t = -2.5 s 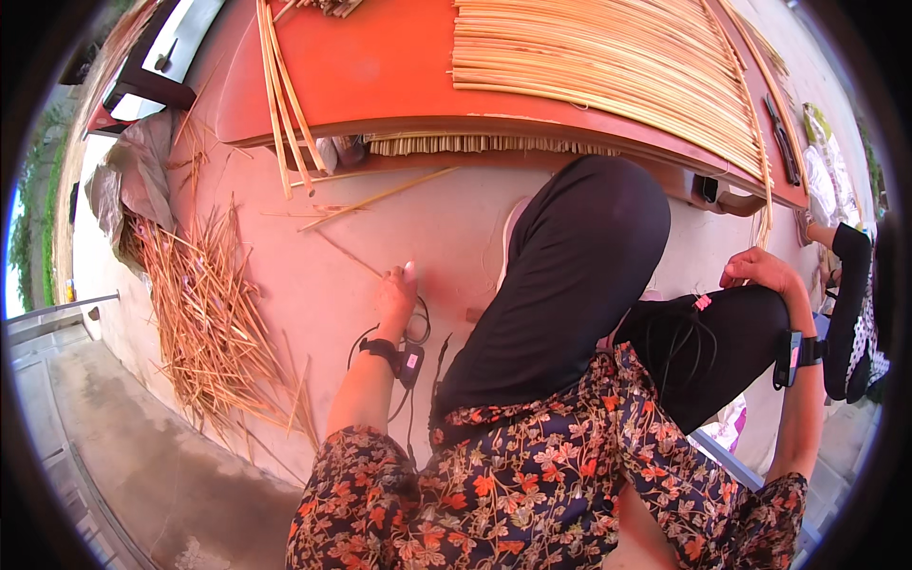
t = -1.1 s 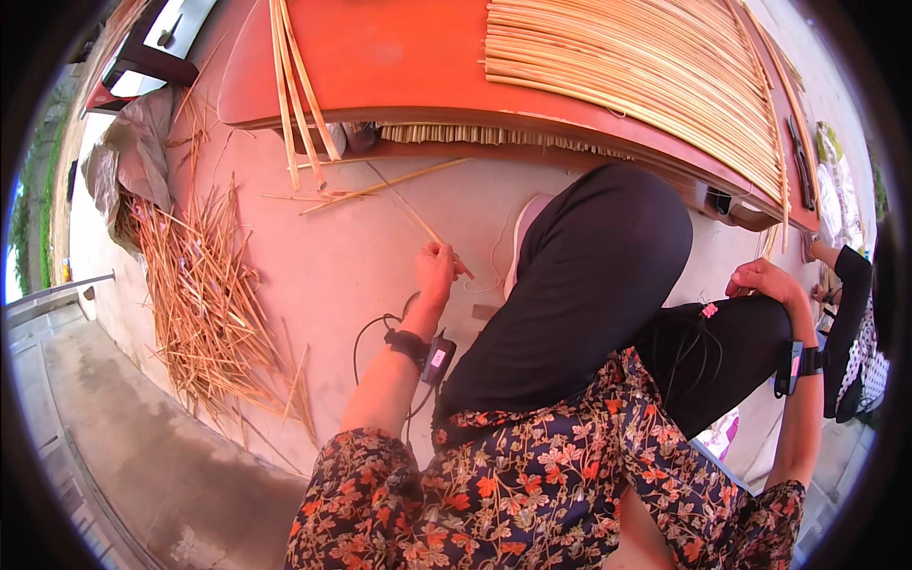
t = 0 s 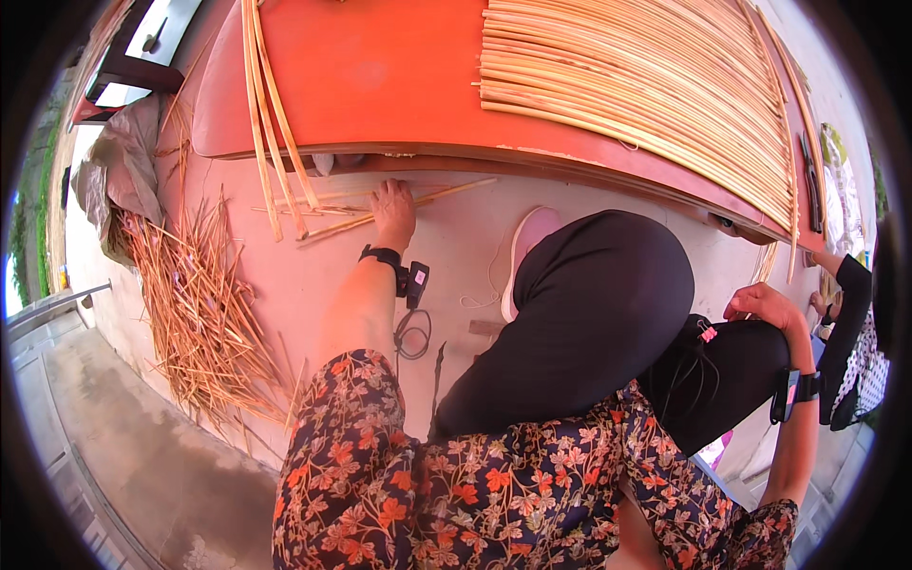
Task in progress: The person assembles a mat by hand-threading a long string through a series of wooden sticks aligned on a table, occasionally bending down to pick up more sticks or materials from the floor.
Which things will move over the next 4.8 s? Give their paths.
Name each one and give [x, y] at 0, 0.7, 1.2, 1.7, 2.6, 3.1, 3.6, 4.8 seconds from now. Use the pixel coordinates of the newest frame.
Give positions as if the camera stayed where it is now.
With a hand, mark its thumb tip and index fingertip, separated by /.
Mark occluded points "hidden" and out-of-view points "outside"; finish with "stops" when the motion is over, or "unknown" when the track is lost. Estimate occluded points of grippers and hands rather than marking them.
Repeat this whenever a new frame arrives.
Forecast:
small bunch of wooden sticks: [271, 121] [271, 121] [271, 121] [314, 75] outside [823, 114] [786, 246] [738, 230]
pair of pale wooden sticks: [396, 208] [410, 281] [452, 310] [306, 27] hidden hidden hidden hidden
thin straw strip: [339, 195] [382, 280] [382, 280] [382, 280] hidden hidden hidden hidden
left hand: [401, 197]/[398, 179] [404, 292]/[406, 276] [472, 270]/[473, 271] [315, 51]/[283, 63] [821, 149]/[810, 144] [865, 241]/[856, 230] [769, 238]/[768, 230] unknown
right hand: [734, 302]/[729, 317] [739, 280]/[735, 298] [746, 272]/[740, 290] [744, 279]/[738, 294] [798, 270]/[770, 223] [835, 262]/[829, 256] [783, 254]/[781, 261] [755, 307]/[756, 297]

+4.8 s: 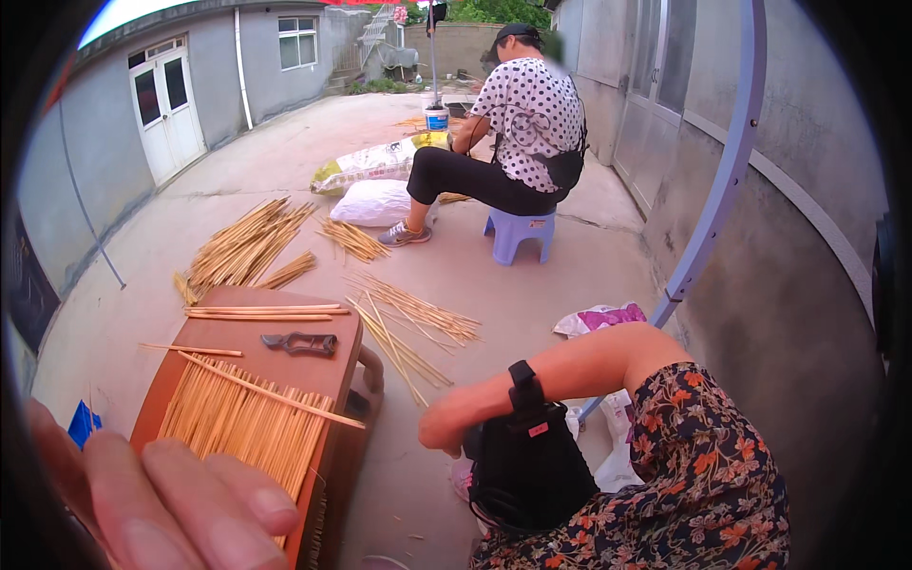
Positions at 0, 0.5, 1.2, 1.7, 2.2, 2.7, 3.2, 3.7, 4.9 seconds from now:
right hand: [460, 454]/[452, 439] [410, 517]/[403, 503] [409, 493]/[407, 492] [454, 515]/[435, 514] [498, 524]/[477, 521] [513, 508]/[474, 509] [514, 470]/[459, 469] [527, 473]/[451, 474] outside

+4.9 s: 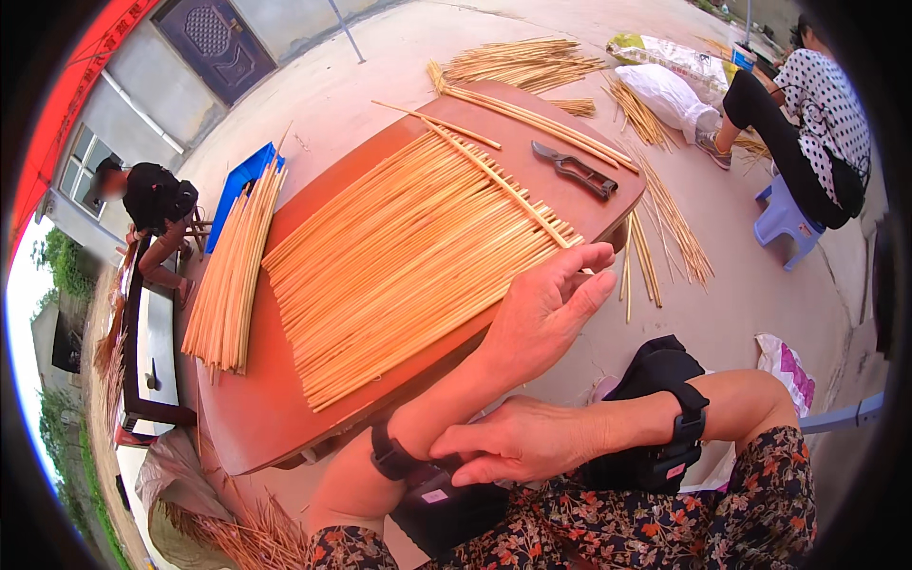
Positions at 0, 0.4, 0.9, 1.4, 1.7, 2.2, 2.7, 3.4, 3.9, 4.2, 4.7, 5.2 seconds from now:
left hand: [611, 279]/[602, 249] [541, 314]/[551, 302] [559, 327]/[567, 319] [546, 331]/[553, 319] [536, 329]/[542, 318] [515, 317]/[518, 308] [517, 320]/[520, 309] [568, 444]/[560, 420] [576, 435]/[564, 421] [569, 421]/[561, 419] [569, 420]/[558, 420] [561, 421]/[551, 421]
right hand: [466, 483]/[442, 455] [417, 498]/[392, 472] [423, 496]/[395, 470] [426, 498]/[379, 467] [434, 489]/[388, 461] [438, 485]/[390, 455] [439, 479]/[384, 450] [485, 477]/[469, 471] [488, 479]/[470, 470] [486, 479]/[466, 470] stops

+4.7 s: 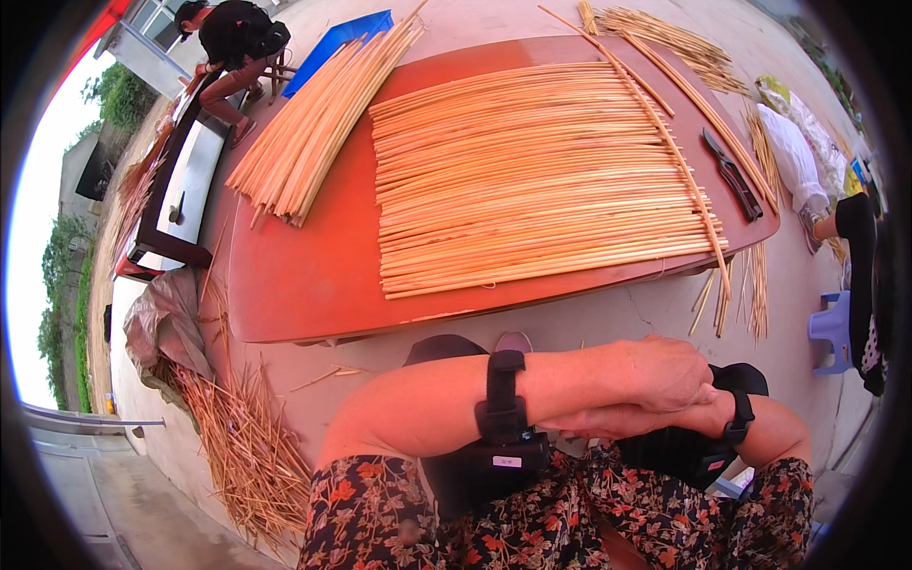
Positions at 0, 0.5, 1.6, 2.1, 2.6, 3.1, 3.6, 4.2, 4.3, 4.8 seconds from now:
left hand: [705, 396]/[679, 394] [696, 396]/[671, 392] [697, 397]/[674, 394] [698, 395]/[676, 391] [702, 394]/[678, 390] [702, 394]/[678, 388] [716, 377]/[688, 377] [743, 376]/[715, 377] [749, 376]/[722, 377] [724, 186]/[717, 186]
right hand: [589, 434]/[559, 415] [591, 434]/[559, 415] [579, 434]/[546, 413] [578, 435]/[545, 414] [579, 433]/[545, 411] [581, 435]/[546, 412] [596, 429]/[559, 403] [645, 410]/[615, 384] [653, 405]/[624, 380] [753, 258]/[754, 256]

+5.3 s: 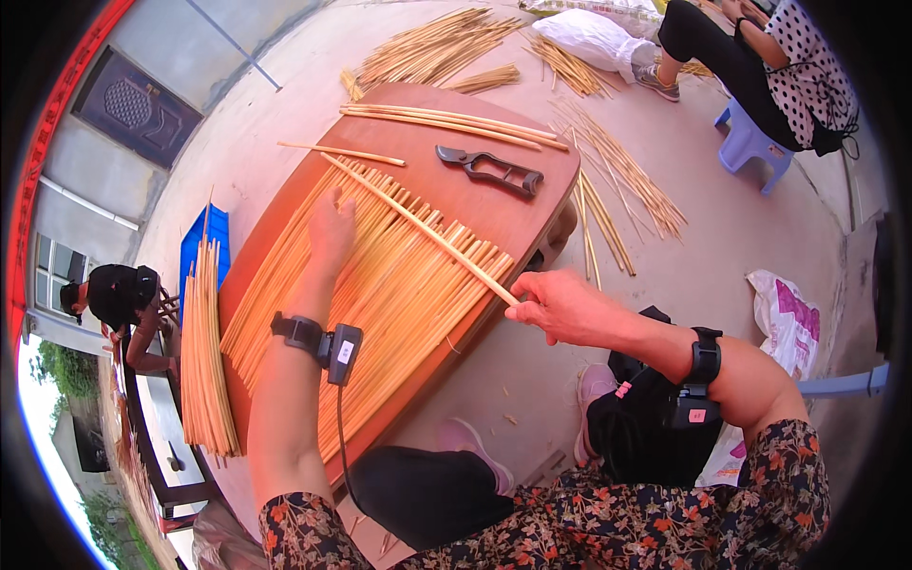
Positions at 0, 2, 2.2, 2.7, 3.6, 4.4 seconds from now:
left hand: [352, 195]/[338, 187] [366, 178]/[359, 168] [385, 177]/[365, 170] stops
right hand: [514, 311]/[529, 316] [525, 313]/[537, 319] [529, 308]/[538, 313] [539, 296]/[546, 305] [533, 306]/[548, 314] [534, 304]/[542, 298]

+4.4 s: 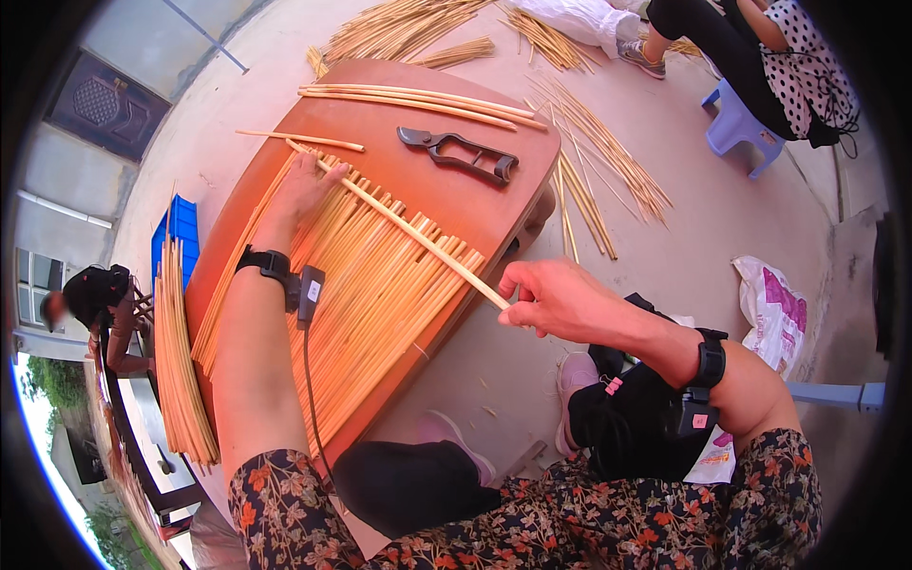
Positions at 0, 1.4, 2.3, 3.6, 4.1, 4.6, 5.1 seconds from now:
long straight wooden stick: [399, 221] [395, 220] [387, 220] [394, 219] [391, 222] [386, 219] [408, 161]
right hand: [510, 316]/[519, 306] [523, 311]/[481, 277] [520, 315]/[479, 278] [504, 303]/[509, 292] [506, 304]/[513, 301] [509, 307]/[516, 308] [522, 280]/[527, 287]

